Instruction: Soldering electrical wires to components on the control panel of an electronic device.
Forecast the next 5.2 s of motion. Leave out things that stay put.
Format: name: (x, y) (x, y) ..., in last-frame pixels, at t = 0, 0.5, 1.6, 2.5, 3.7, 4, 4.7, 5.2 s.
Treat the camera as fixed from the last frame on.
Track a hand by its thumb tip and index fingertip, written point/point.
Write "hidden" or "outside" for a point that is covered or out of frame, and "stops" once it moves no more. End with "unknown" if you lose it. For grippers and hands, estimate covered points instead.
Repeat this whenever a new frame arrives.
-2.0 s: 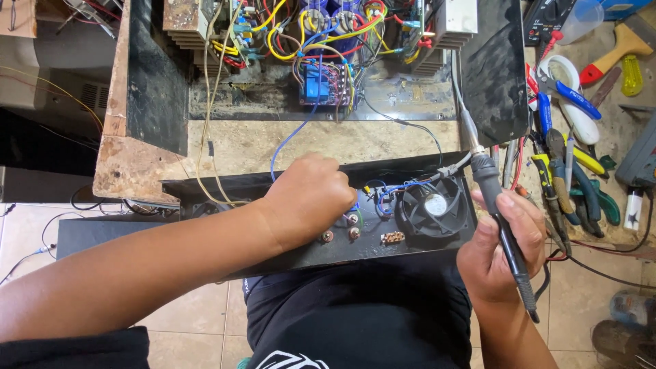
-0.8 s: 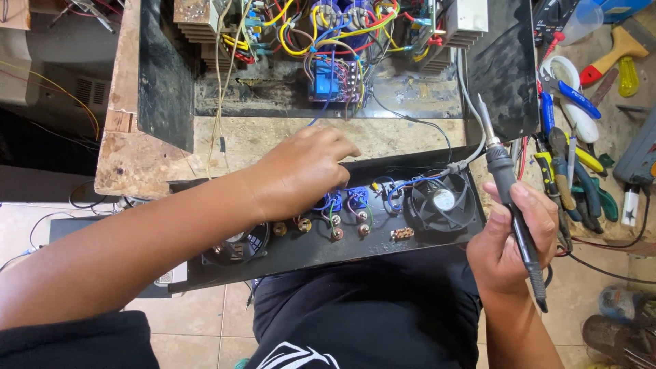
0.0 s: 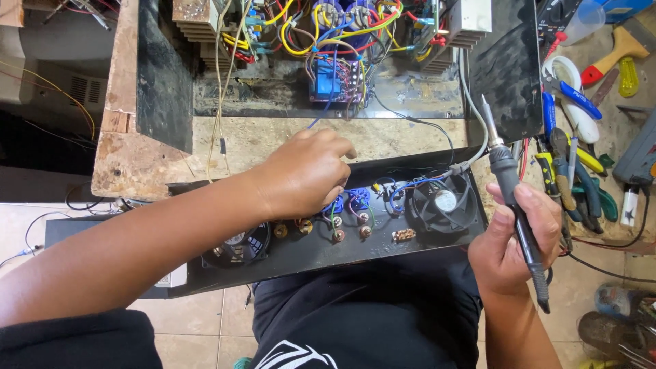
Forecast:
soldering iron: (512, 199) (513, 199) (516, 202) (514, 201) (480, 281) (492, 266) (431, 245) (419, 230)
black control panel with fans: (333, 222) (333, 222) (333, 222) (333, 222) (333, 222) (333, 222) (332, 221) (333, 199)
blue wire: (313, 124) (305, 132) (300, 139) (317, 122) (300, 140) (313, 125) (286, 138) (286, 138)
left hand: (338, 189)/(337, 184) (343, 191)/(337, 191) (361, 184)/(349, 191) (357, 195)/(352, 193) (343, 175)/(351, 188) (342, 177)/(331, 174) (176, 300)/(203, 261) (166, 223)/(213, 214)
right hand: (506, 211)/(520, 191) (505, 211)/(518, 191) (505, 211)/(522, 192) (504, 208)/(521, 190) (493, 291)/(498, 272) (505, 284)/(515, 263) (423, 264)/(440, 247) (408, 253)/(423, 235)

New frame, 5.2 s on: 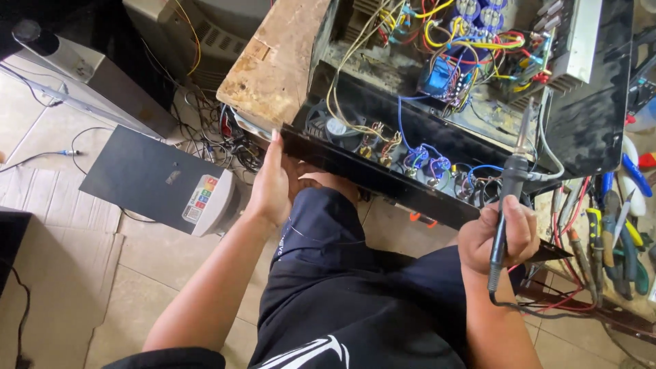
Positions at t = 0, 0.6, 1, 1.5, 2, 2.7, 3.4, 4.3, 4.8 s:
soldering iron: (508, 197) (569, 225) (560, 233) (566, 220) (623, 225) (607, 248) (538, 192) (533, 180) (532, 190)
blue wire: (400, 115) (400, 115) (400, 115) (400, 115) (400, 115) (400, 115) hidden hidden (411, 94)
thin solder wire: hidden (354, 237) (354, 237) (354, 237) (351, 240) (374, 212) (409, 169) (414, 171) (419, 166)
left hand: (278, 135)/(314, 144) (301, 127)/(298, 127) (287, 151)/(287, 149) (282, 152)/(281, 146) (294, 201)/(289, 203) (448, 148)/(458, 138) (444, 128)/(437, 129) (439, 134)/(435, 131) (442, 138)/(437, 132)
right hand: (491, 215)/(509, 203) (536, 237)/(555, 233) (535, 239)/(554, 239) (556, 220)/(561, 217) (609, 246)/(626, 235) (617, 247)/(590, 240) (531, 182)/(531, 183) (522, 170)/(522, 173) (528, 183)/(528, 183)

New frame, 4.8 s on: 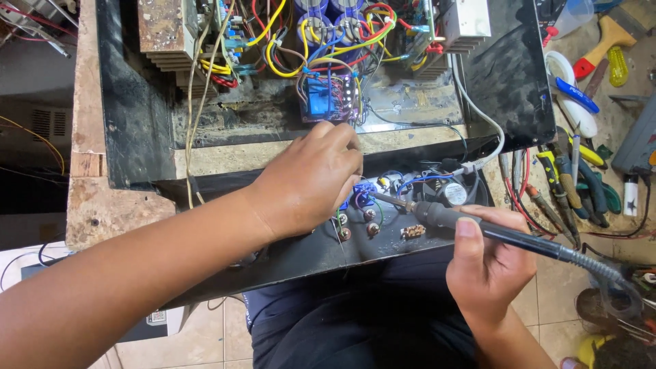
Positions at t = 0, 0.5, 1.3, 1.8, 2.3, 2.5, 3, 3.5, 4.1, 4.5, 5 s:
soldering iron: (477, 227) (477, 237) (464, 232) (462, 231) (460, 232) (459, 233) (457, 233) (445, 245) (442, 249) (468, 254) (547, 273)
left hand: (355, 181)/(348, 175) (333, 177)/(345, 184) (330, 177)/(344, 177) (332, 175)/(344, 174) (345, 176)/(345, 176) (347, 180)/(348, 172) (352, 181)/(352, 169) (355, 182)/(348, 176) (354, 184)/(348, 173) stops
right hand: (469, 221)/(470, 212) (458, 229)/(465, 219) (452, 227)/(459, 215) (448, 227)/(457, 214) (446, 227)/(455, 215) (444, 228)/(453, 216) (441, 230)/(450, 218) (427, 242)/(441, 225) (423, 244)/(440, 230) (462, 255)/(479, 241) (565, 285)/(572, 269)

